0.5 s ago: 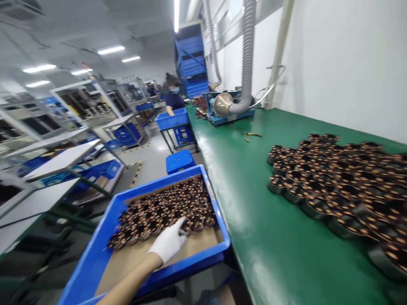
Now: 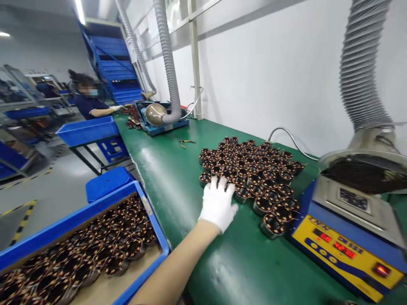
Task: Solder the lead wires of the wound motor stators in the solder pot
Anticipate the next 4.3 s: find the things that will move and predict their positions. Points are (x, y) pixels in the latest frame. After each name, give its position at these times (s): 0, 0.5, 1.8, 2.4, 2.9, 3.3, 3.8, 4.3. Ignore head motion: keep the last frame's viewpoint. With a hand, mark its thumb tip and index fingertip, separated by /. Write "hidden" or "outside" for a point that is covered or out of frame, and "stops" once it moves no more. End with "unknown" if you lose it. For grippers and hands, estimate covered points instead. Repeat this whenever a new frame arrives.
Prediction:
copper-wound motor stator: (239, 228) (253, 287) outside outside outside outside outside outside
left hand: (233, 204)/(231, 188) outside/(264, 288) outside outside (299, 304)/outside outside outside outside/(298, 291)

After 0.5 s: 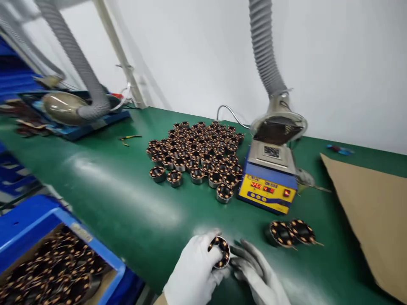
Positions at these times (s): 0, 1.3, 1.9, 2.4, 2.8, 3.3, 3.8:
copper-wound motor stator: (219, 252) (250, 281) (246, 281) (248, 276) (250, 279) (254, 282) (245, 279)
left hand: (220, 271)/(224, 250) outside/(268, 267) (254, 257)/(257, 267) (244, 250)/(251, 248) (249, 253)/(253, 252) outside/(259, 258) (242, 258)/(243, 241)
right hand: (245, 261)/(241, 245) (261, 273)/(247, 267) (257, 272)/(242, 267) (257, 270)/(244, 264) (257, 270)/(249, 263) (267, 266)/(245, 258) (258, 271)/(238, 261)

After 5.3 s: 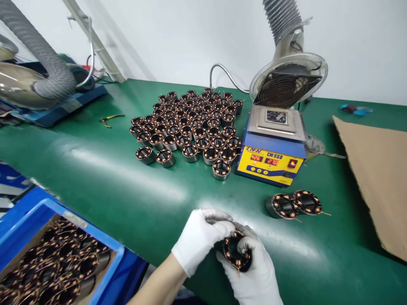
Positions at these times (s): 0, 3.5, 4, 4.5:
copper-wound motor stator: (237, 250) (331, 90) (326, 134) (307, 198)
right hand: (222, 250)/(235, 246) (329, 59)/(322, 71) (293, 138)/(324, 101) (294, 193)/(307, 164)

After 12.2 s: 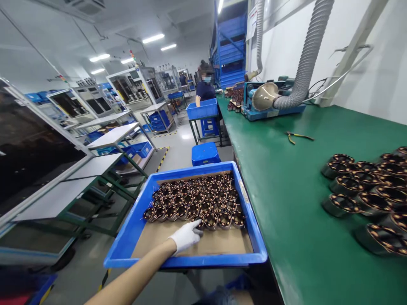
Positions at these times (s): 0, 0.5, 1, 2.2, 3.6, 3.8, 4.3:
copper-wound motor stator: (200, 225) (209, 224) hidden hidden hidden hidden hidden
copper-wound motor stator: (384, 240) (384, 240) outside hidden hidden hidden hidden
left hand: (195, 240)/(201, 222) (362, 284)/(368, 256) outside unknown

